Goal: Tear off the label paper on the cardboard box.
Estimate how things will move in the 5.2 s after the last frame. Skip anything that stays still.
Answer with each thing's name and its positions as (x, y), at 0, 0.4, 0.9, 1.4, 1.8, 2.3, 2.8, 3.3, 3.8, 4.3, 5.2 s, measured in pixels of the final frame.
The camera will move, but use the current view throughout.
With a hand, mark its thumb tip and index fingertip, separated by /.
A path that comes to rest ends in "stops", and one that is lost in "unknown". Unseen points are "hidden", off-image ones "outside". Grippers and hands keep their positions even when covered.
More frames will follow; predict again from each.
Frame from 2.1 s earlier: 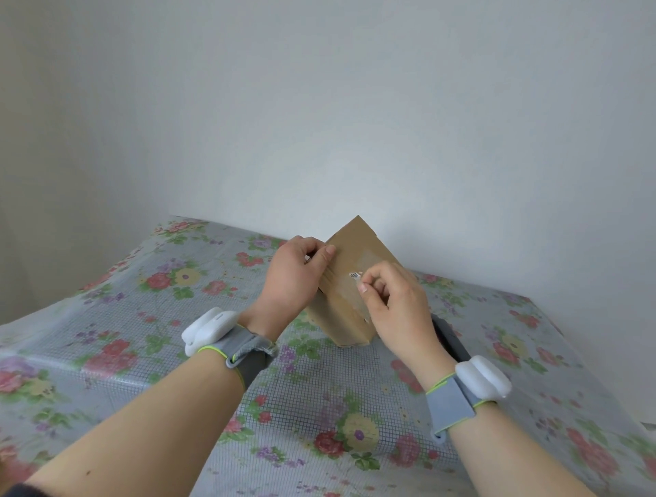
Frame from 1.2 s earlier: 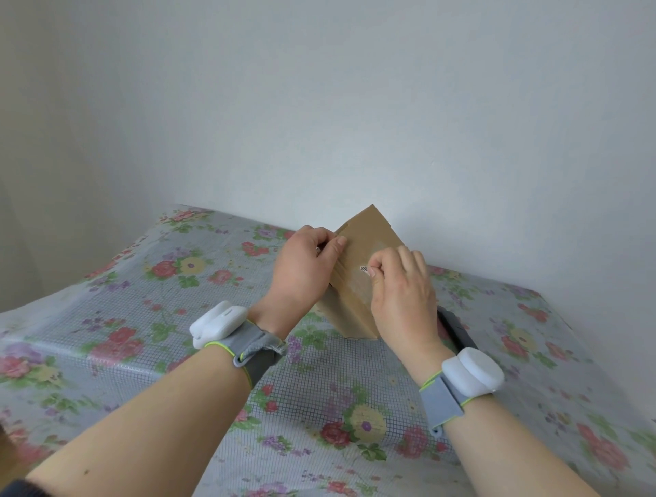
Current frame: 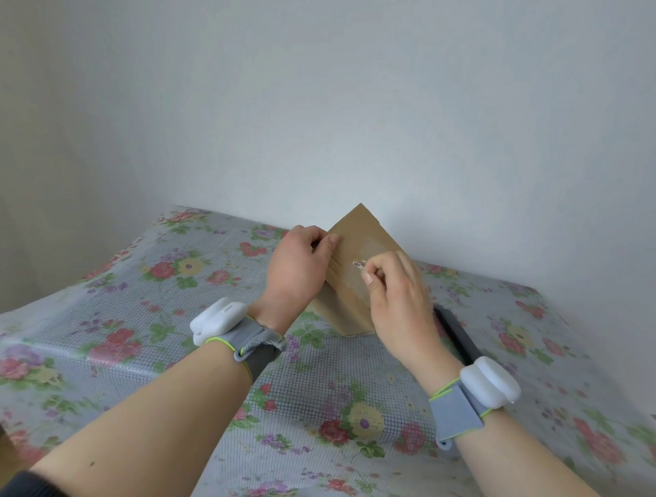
small brown cardboard box: (354, 272) (358, 272) (358, 271) (358, 271) (360, 272) (356, 271) (362, 271) (349, 272) (328, 306) stops
small white scrap of label paper: (360, 264) (360, 266) (365, 260) (367, 264) (367, 264) (366, 264) (383, 264) (399, 264) (393, 309) (395, 305) (398, 305)
left hand: (332, 229)/(331, 244) (337, 230)/(336, 245) (335, 231)/(334, 247) (335, 232)/(331, 250) (341, 231)/(335, 249) (333, 231)/(332, 248) (345, 230)/(342, 247) (320, 230)/(320, 249) (306, 252)/(303, 271) (306, 254)/(302, 272) (305, 255)/(298, 275)
right hand: (370, 273)/(369, 279) (362, 263)/(365, 270) (368, 259)/(369, 265) (371, 261)/(373, 267) (388, 269)/(382, 269) (374, 265)/(374, 268) (391, 270)/(383, 272) (403, 266)/(397, 265) (394, 306)/(397, 308) (399, 311)/(392, 313) (394, 307)/(396, 301)

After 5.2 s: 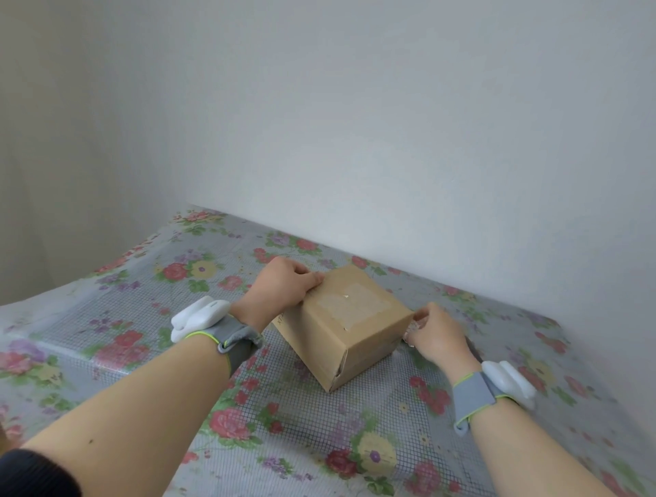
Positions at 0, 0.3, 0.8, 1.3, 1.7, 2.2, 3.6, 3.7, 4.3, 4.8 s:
left hand: (322, 269)/(313, 288) (322, 270)/(316, 290) (321, 272)/(312, 293) (321, 268)/(315, 287) (335, 295)/(338, 290) (332, 298)/(335, 287) (332, 300)/(331, 294) stops
right hand: (409, 330)/(412, 323) (420, 305)/(426, 325) (351, 297)/(343, 296) (355, 295)/(352, 291) (352, 288)/(354, 290) (349, 286)/(351, 291) (370, 317)/(358, 306) (370, 312)/(357, 302) (353, 291)/(352, 295) (386, 266)/(376, 270)

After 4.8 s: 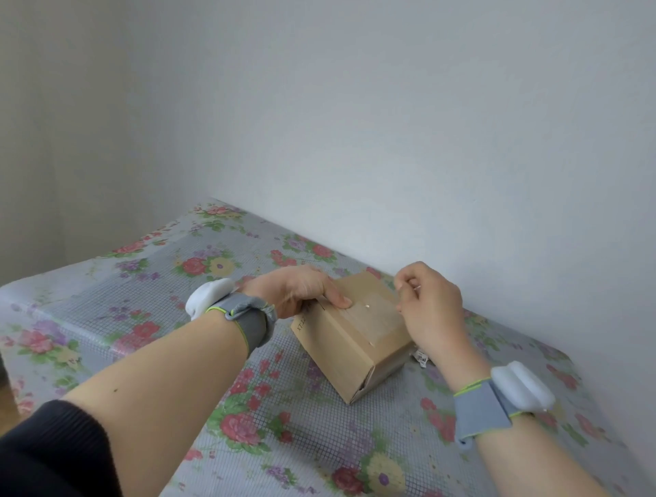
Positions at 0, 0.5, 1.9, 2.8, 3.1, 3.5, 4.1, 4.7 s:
small brown cardboard box: (355, 335) (360, 339) (360, 347) (365, 343) (353, 315) (351, 317) (359, 317) (384, 308)
left hand: (349, 309)/(349, 305) (357, 308)/(359, 291) (357, 312)/(353, 305) (354, 306)/(354, 302) (362, 277)/(345, 279) (352, 266)/(327, 263) (362, 309)/(331, 260) (338, 253)/(341, 266)
right hand: (407, 283)/(397, 285) (392, 304)/(390, 302) (379, 311)/(378, 316) (442, 293)/(434, 293) (428, 344)/(422, 350) (426, 347)/(420, 350) (408, 329)/(418, 292) (436, 290)/(447, 273)

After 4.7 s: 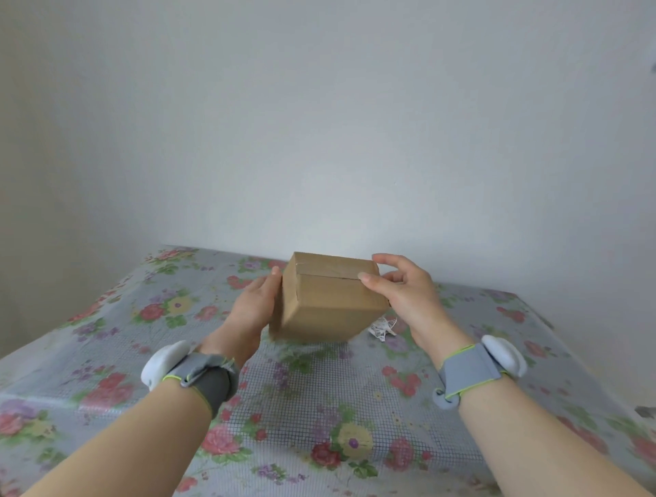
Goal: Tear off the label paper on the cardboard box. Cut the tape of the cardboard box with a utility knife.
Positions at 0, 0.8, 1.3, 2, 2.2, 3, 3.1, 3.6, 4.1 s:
small brown cardboard box: (328, 298) (315, 306) (317, 306) (320, 292) (327, 278) (331, 282) stops
black utility knife: (440, 345) (448, 355) (433, 318) (432, 299) (408, 269) (374, 273) (374, 273) (377, 272) (381, 278)
left hand: (275, 262)/(286, 273) (308, 299)/(290, 262) (314, 302)/(297, 258) (321, 302)/(301, 246) (319, 301)/(311, 237) (315, 307)/(316, 234) stops
right hand: (362, 270)/(370, 253) (442, 357)/(447, 344) (427, 324)/(424, 304) (420, 293)/(417, 273) (396, 271)/(389, 262) (366, 273)/(345, 248) (366, 274)/(344, 249) (364, 270)/(340, 247) (367, 274)/(343, 252)

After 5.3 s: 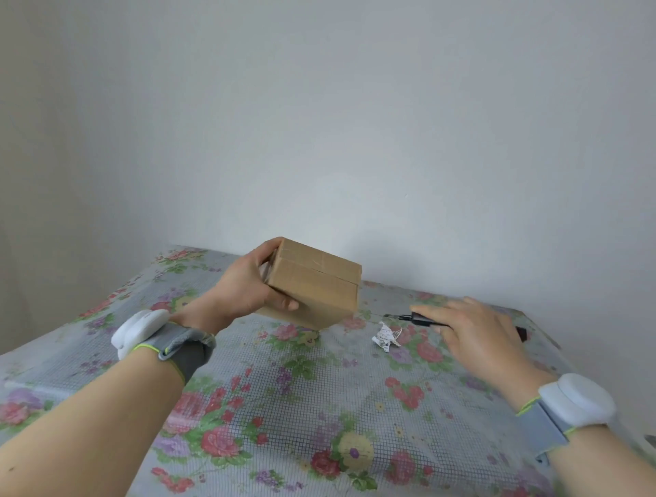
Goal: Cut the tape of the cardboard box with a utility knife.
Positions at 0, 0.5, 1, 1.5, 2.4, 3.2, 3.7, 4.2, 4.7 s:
small brown cardboard box: (310, 284) (301, 294) (303, 301) (322, 292) stops
black utility knife: (451, 325) (417, 314) (411, 322) (401, 326) (402, 331) (404, 332) (394, 328) (398, 326) (401, 335)
left hand: (299, 308)/(296, 243) (304, 285)/(274, 229) (326, 298)/(309, 255) (322, 318)/(327, 252) stops
right hand: (438, 320)/(409, 299) (406, 315)/(395, 286) (400, 320)/(389, 294) (392, 303)/(384, 279) (395, 299)/(385, 278) (396, 299)/(386, 279) (382, 293)/(373, 273) (388, 293)/(379, 274) (389, 300)/(380, 280)

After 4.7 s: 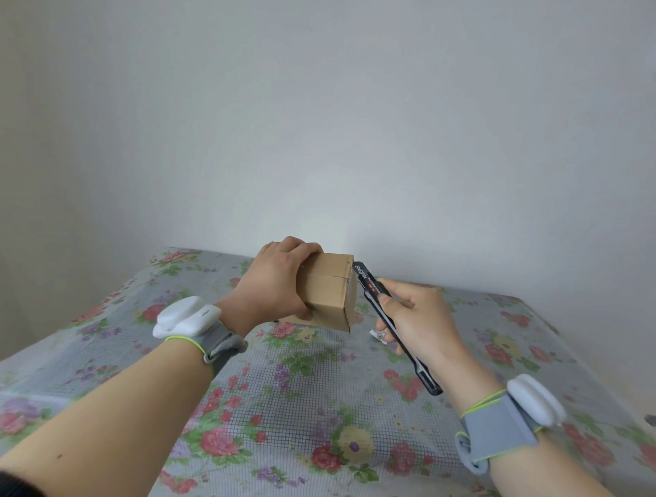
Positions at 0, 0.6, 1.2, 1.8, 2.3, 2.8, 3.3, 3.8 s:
black utility knife: (396, 327) (395, 329) (393, 327) (398, 332) (399, 336) (394, 343) (397, 334) (401, 324)
right hand: (383, 292)/(373, 272) (386, 295)/(379, 275) (385, 292)/(377, 272) (389, 298)/(374, 282) (386, 304)/(378, 280) (377, 312)/(366, 287) (385, 298)/(372, 282) (391, 288)/(382, 271)

